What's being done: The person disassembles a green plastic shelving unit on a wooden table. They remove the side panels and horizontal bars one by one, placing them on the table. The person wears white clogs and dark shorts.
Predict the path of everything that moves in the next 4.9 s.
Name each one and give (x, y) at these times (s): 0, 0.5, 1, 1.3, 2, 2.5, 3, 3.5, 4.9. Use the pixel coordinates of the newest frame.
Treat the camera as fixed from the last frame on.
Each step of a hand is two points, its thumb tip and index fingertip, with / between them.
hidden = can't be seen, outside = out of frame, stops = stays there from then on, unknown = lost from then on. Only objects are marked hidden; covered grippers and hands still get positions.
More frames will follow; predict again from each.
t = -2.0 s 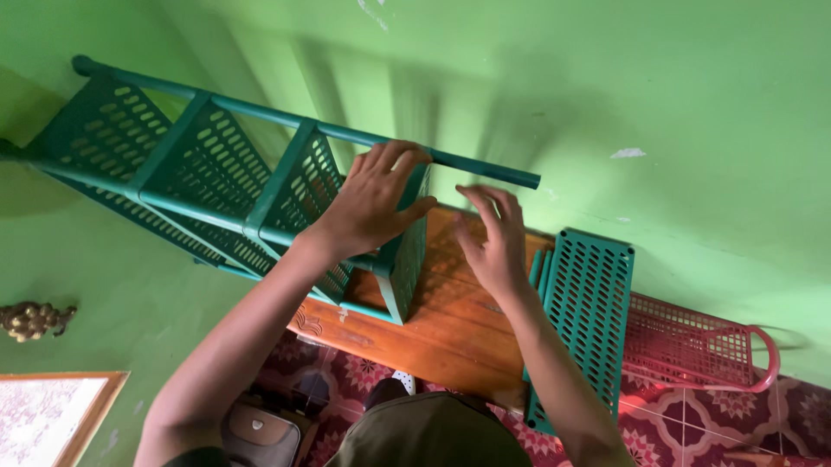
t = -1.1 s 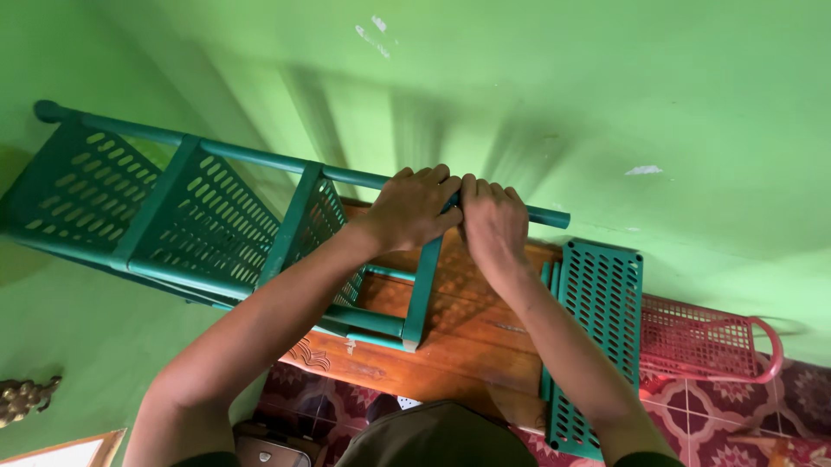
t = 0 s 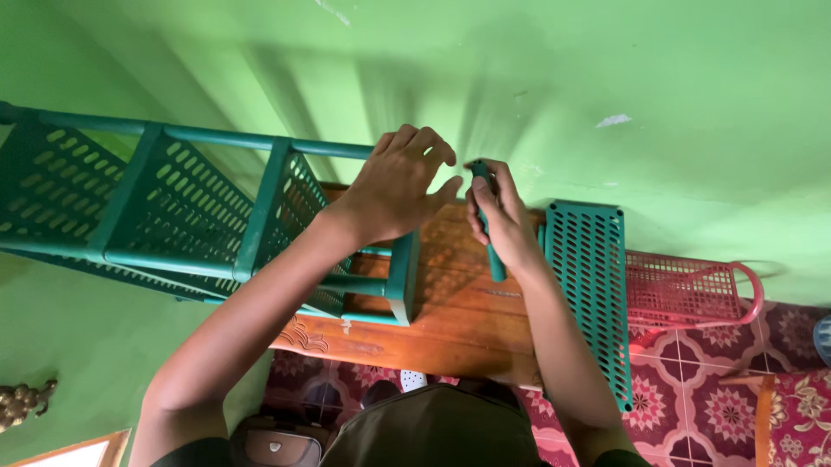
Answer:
short green plastic tube: (488, 221) (548, 243) (560, 298) (531, 305) (528, 311) (534, 318) (534, 318) (534, 318) hidden
green perforated shelf panel: (404, 266) (404, 266) (404, 266) (404, 266) (404, 266) (404, 266) (404, 266) (404, 266) (411, 217)
left hand: (456, 184)/(448, 162) (546, 287)/(529, 227) (544, 324)/(534, 309) (519, 330)/(513, 321) (520, 334)/(513, 317) (506, 322)/(507, 324) (451, 316)/(449, 327) (402, 320)/(368, 322) (404, 300)/(378, 269)
right hand: (478, 182)/(467, 174) (563, 208)/(547, 197) (554, 276)/(549, 261) (528, 310)/(533, 293) (542, 334)/(538, 331) (539, 318)/(537, 328) (487, 302)/(493, 306) (425, 327)/(454, 264) (387, 302)/(406, 271)

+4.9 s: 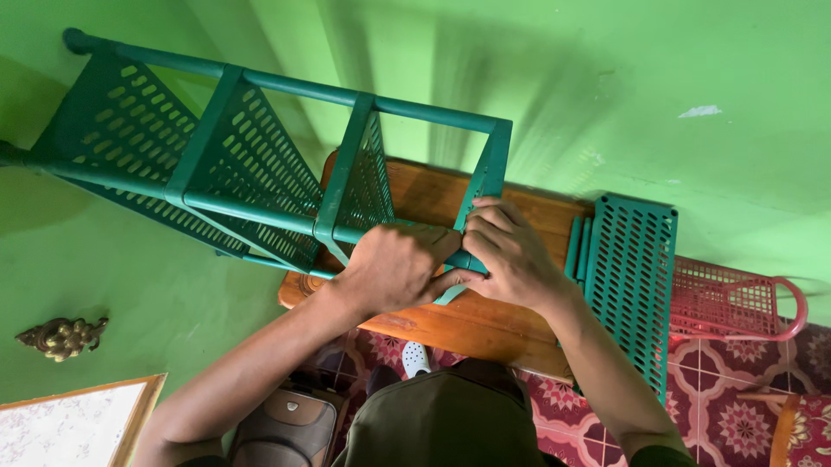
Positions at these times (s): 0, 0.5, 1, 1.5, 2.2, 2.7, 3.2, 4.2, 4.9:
green plastic shelving unit: (266, 175) (266, 169) (273, 171) (272, 172) (283, 164) (289, 169) (278, 162) (269, 175) (272, 190)
green perforated shelf panel: (483, 195) (483, 195) (485, 187) (479, 222) (487, 220) (486, 225) (482, 225) (492, 224) (491, 234)
left hand: (473, 279)/(445, 245) (477, 285)/(430, 256) (483, 290)/(448, 236) (490, 186)/(467, 145) (501, 146)/(487, 150) (506, 151)/(476, 163) (510, 154)/(473, 162) (510, 150)/(492, 121) (495, 151)/(488, 133)
right hand: (448, 280)/(474, 250) (468, 264)/(472, 254) (460, 274)/(464, 246) (490, 224)/(498, 170) (481, 171)/(478, 143) (480, 168)/(473, 149) (484, 167)/(478, 146) (492, 157)/(491, 118) (525, 167)/(524, 140)

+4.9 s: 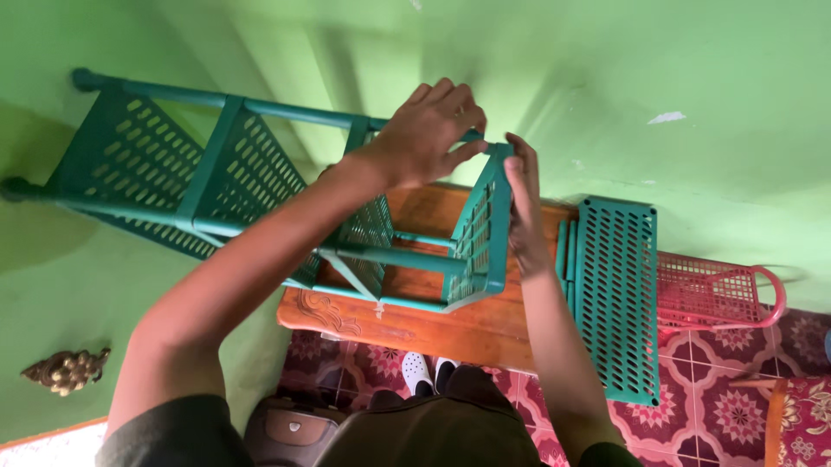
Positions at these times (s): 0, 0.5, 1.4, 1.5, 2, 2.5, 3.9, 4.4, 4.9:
green plastic shelving unit: (273, 195) (289, 207) (289, 207) (304, 202) (324, 199) (353, 244) (353, 234) (354, 240) (353, 255)
green perforated shelf panel: (483, 227) (487, 224) (487, 224) (497, 225) (507, 212) (517, 250) (476, 231) (477, 232) (470, 241)
short green plastic tube: (423, 239) (423, 239) (423, 239) (423, 239) (436, 235) (446, 319) (417, 341) (430, 344) hidden
left hand: (483, 149)/(475, 132) (459, 243)/(427, 253) (330, 260)/(291, 249) (326, 249)/(290, 242) (319, 248)/(311, 251) (339, 254)/(327, 256) (327, 215)/(313, 212) (380, 272)/(356, 251) (457, 363)/(443, 340)
right hand: (511, 163)/(509, 138) (512, 224)/(515, 227) (417, 283)/(431, 265) (385, 271)/(418, 236) (390, 258)/(402, 259) (418, 258)/(427, 248) (391, 226)/(400, 228) (409, 274)/(413, 256) (457, 333)/(450, 322)

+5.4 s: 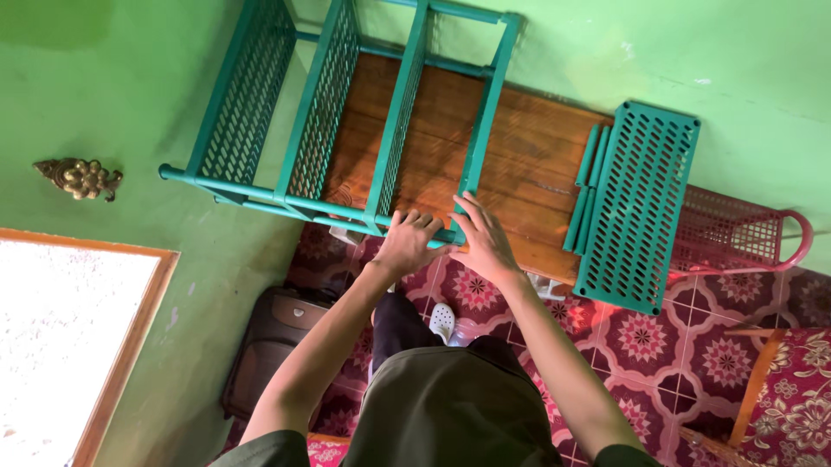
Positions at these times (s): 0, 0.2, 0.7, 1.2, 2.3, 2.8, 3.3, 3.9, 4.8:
green plastic shelving unit: (357, 123) (352, 121) (352, 116) (350, 123) (342, 124) (349, 130) (335, 118) (323, 88) (313, 5)
green perforated shelf panel: (484, 123) (483, 122) (484, 114) (480, 119) (484, 131) (489, 144) (496, 144) (502, 132) (526, 34)
short green plastic tube: hidden hidden hidden hidden (401, 242) (403, 254) (409, 245) (422, 194) (428, 80)
left hand: (452, 252)/(437, 228) (454, 248)/(443, 229) (456, 247)/(444, 222) (456, 252)/(419, 247) (366, 235)/(342, 214) (374, 233)/(367, 228) (381, 159)/(368, 163) (386, 82)/(339, 56) (490, 110)/(466, 66)
right hand: (445, 251)/(451, 214) (445, 245)/(448, 215) (450, 243)/(450, 218) (456, 238)/(452, 220) (409, 233)/(421, 216) (414, 243)/(430, 233) (445, 226)/(476, 204) (463, 202)/(483, 168) (487, 117)/(511, 24)

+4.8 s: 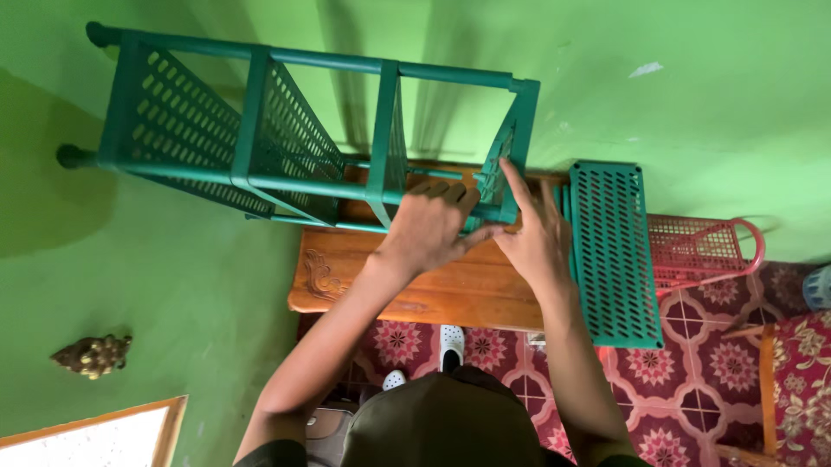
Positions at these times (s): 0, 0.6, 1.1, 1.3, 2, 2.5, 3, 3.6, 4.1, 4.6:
green plastic shelving unit: (312, 143) (297, 129) (270, 133) (276, 132) (283, 135) stops
green perforated shelf panel: (509, 149) (514, 138) (510, 135) (516, 134) (540, 158) (538, 188) (556, 290) (561, 320) (601, 307) (628, 284)
short green plastic tube: (435, 204) (436, 155) (426, 156) (437, 152) stops
left hand: (500, 231)/(469, 193) (504, 183)/(476, 158) (510, 187)/(458, 170) (521, 189)/(466, 159) (520, 238)/(499, 201) (500, 253)/(493, 251) (516, 338)/(520, 313) (519, 358)/(521, 338) (565, 361)/(548, 328) (580, 344)/(567, 312)
right hand: (493, 226)/(503, 160) (488, 169)/(498, 153) (500, 175)/(504, 159) (506, 179)/(513, 162) (504, 191)/(522, 183) (493, 240)/(516, 202) (574, 288)/(597, 259) (589, 365)/(590, 342) (708, 362)/(685, 347) (674, 355)/(669, 343)

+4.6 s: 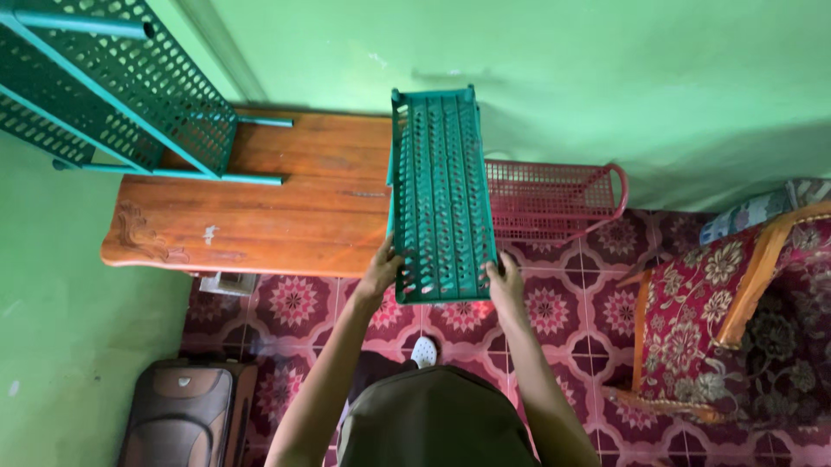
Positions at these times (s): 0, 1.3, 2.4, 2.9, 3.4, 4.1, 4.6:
green plastic shelving unit: (97, 84) (97, 84) (97, 84) (97, 84) (97, 84) (78, 37) (58, 30)
green perforated shelf panel: (440, 197) (443, 187) (458, 181) stops
short green plastic tube: (84, 25) (84, 25) (84, 25) (84, 25) (84, 25) (165, 12) (209, 45)
left hand: (402, 262)/(395, 235) (407, 264)/(402, 237) (301, 249)/(295, 268) (209, 215)/(206, 212) (64, 19)/outside outside outside
right hand: (487, 262)/(487, 254) (482, 260)/(482, 229) (324, 255)/(338, 255) (243, 217)/(250, 216) (100, 31)/outside outside (161, 42)/(168, 32)

